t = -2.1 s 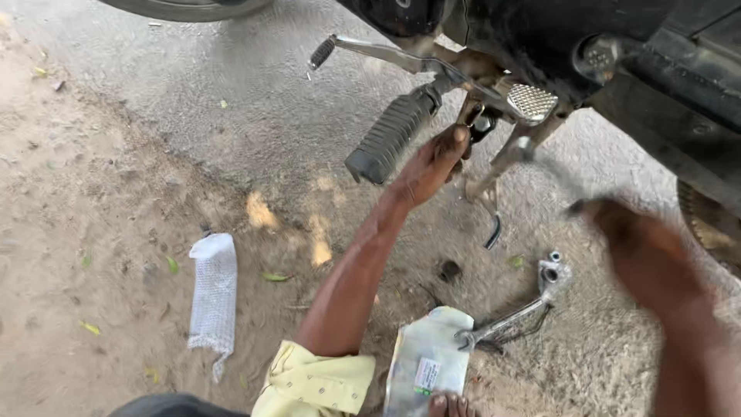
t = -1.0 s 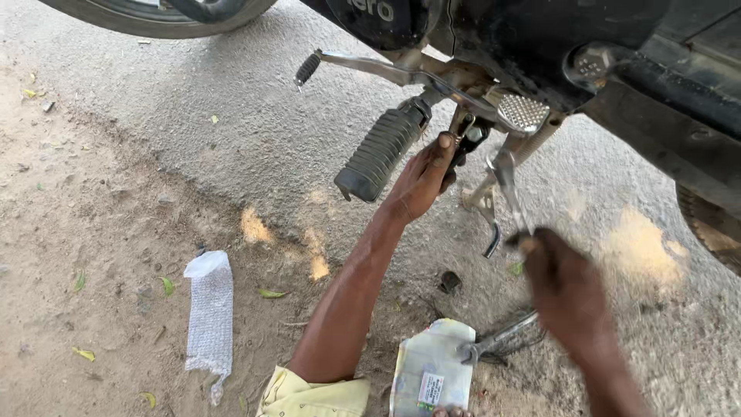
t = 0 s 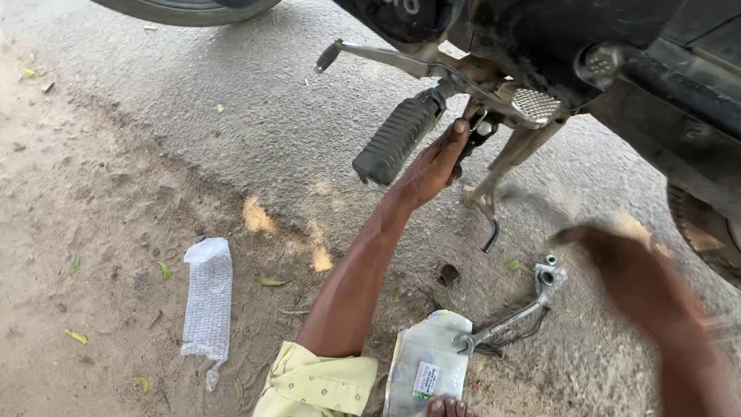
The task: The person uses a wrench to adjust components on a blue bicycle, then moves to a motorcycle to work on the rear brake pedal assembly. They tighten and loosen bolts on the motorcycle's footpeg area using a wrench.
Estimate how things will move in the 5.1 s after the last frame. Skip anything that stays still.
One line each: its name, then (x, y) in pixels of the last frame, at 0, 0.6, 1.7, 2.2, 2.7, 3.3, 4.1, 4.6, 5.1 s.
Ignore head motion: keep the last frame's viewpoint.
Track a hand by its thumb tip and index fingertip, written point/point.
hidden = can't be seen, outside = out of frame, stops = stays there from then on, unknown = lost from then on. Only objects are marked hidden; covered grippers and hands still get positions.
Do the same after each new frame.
long silver ring wrench: (567, 226) (480, 206) (490, 262) (481, 275) (481, 275) (481, 275) (481, 275) (479, 270) (513, 247)
black side stand with spring: (463, 151) (456, 155) (426, 177) (441, 143) (442, 138) (447, 132) (449, 135) (435, 172) (435, 172)
left hand: (458, 128)/(464, 115) (448, 130)/(453, 123) (462, 152)/(468, 129) (444, 145)/(464, 131) (441, 141)/(460, 125) (446, 145)/(463, 131) (446, 147)/(479, 127) (453, 180)/(433, 168) (450, 181)/(433, 192)
right hand: (570, 223)/(562, 242) (481, 200)/(469, 213) (477, 248)/(476, 249) (482, 145)/(472, 134) (480, 138)/(475, 117) (469, 135)/(458, 138) (482, 138)/(467, 129) (467, 265)/(475, 252) (516, 228)/(495, 244)

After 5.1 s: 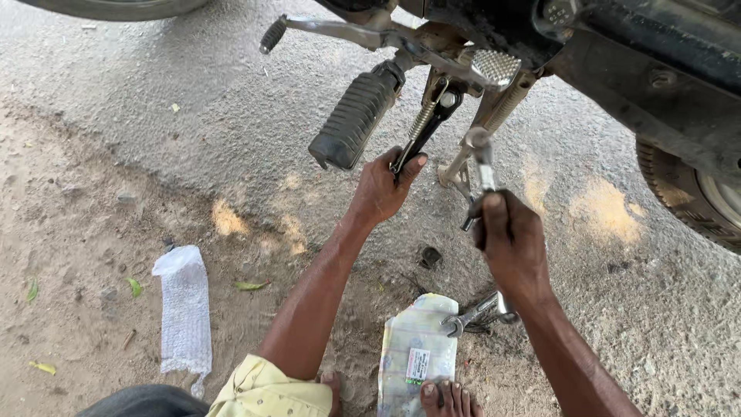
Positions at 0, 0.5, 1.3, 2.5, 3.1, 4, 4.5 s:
long silver ring wrench: (491, 220) (404, 178) (447, 191) (423, 190) (467, 198) (420, 184) (467, 189)
black side stand with spring: (408, 153) (411, 159) (413, 162) (416, 163) (411, 160) (405, 169) (405, 169)
silver hex pivot bolt: (447, 100) (453, 104) (462, 100) (460, 105) (455, 109) (447, 110) (448, 112)
left hand: (423, 161)/(408, 175) (411, 171)/(410, 173) (410, 182)/(410, 174) (406, 159)/(418, 159) (399, 158)/(407, 181) (389, 152)/(403, 187) (388, 155)/(404, 179)
right hand: (493, 201)/(474, 220) (425, 152)/(404, 168) (454, 156)/(442, 184) (440, 158)/(429, 174) (467, 186)/(462, 202) (423, 171)/(413, 185) (462, 179)/(461, 194)

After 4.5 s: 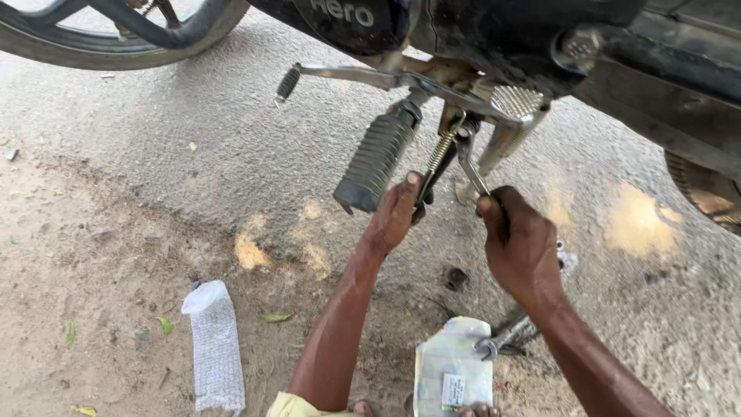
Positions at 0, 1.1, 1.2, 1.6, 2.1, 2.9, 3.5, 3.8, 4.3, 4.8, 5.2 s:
long silver ring wrench: (496, 213) (446, 202) (448, 213) (573, 211) (485, 218) (480, 214) (553, 225) (497, 213) (498, 209) (468, 213) (455, 214)
black side stand with spring: (424, 189) (427, 189) (425, 189) (433, 173) (422, 190) stops
left hand: (407, 178)/(423, 198) (407, 178)/(419, 181) (406, 181)/(414, 179) (452, 171)/(436, 150) (439, 156)/(434, 161) (442, 153)/(428, 150) (444, 149)/(434, 155) (441, 150)/(431, 154) (443, 151)/(429, 149) (444, 152)/(431, 155) (438, 149)/(427, 142)
right hand: (486, 200)/(485, 213) (448, 202)/(436, 219) (442, 207)/(445, 216) (561, 204)/(544, 207) (482, 206)/(475, 224) (472, 207)/(464, 231) (545, 225)/(540, 237) (485, 200)/(486, 223) (476, 191)/(480, 234) (459, 196)/(459, 237) (442, 194)/(440, 219)

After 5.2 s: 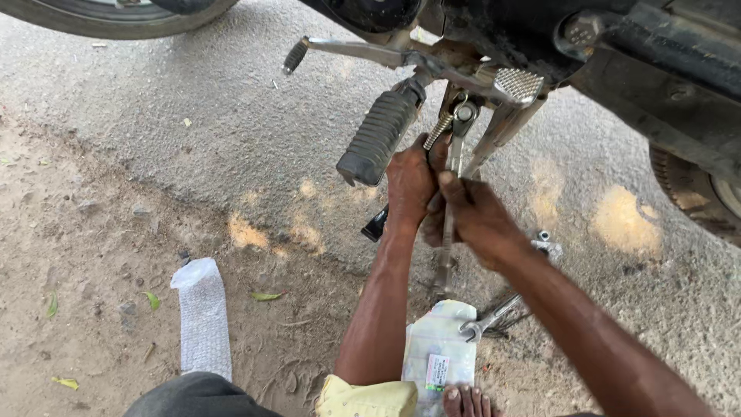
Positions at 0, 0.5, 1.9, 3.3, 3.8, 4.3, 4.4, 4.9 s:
long silver ring wrench: (450, 199) (503, 197) (505, 212) (467, 223) (566, 177) (557, 211) (520, 228) (507, 224)
black side stand with spring: (417, 176) (421, 178) (414, 204) (418, 200) (420, 196) (422, 193) (419, 195) (419, 189)
silver hex pivot bolt: (464, 112) (470, 119) (470, 138) (474, 148) (475, 145) (475, 138) stops
left hand: (436, 137)/(425, 131) (445, 145)/(437, 142) (445, 195)/(441, 149) (434, 143)/(445, 161) (437, 144)/(443, 152) (439, 138)/(439, 152) (442, 140)/(443, 156) (447, 136)/(453, 154)
right hand: (439, 178)/(435, 203) (499, 197)/(499, 202) (502, 192)/(496, 208) (466, 222)/(457, 227) (545, 188)/(583, 189) (524, 192)/(555, 200) (514, 214)/(534, 224) (494, 199)/(492, 222)

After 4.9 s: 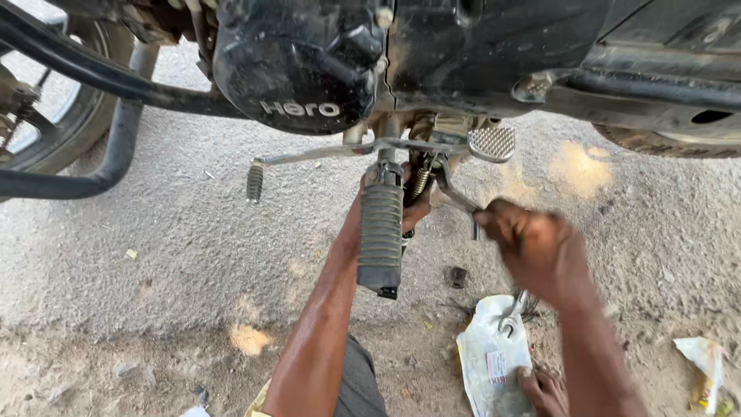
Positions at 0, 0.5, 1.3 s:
long silver ring wrench: (500, 228) (512, 206) (475, 227)
left hand: (413, 174)/(423, 185) (401, 173)/(409, 180) (410, 178)/(419, 183)
right hand: (480, 212)/(484, 230) (477, 191)/(474, 199) (470, 211)/(473, 232)

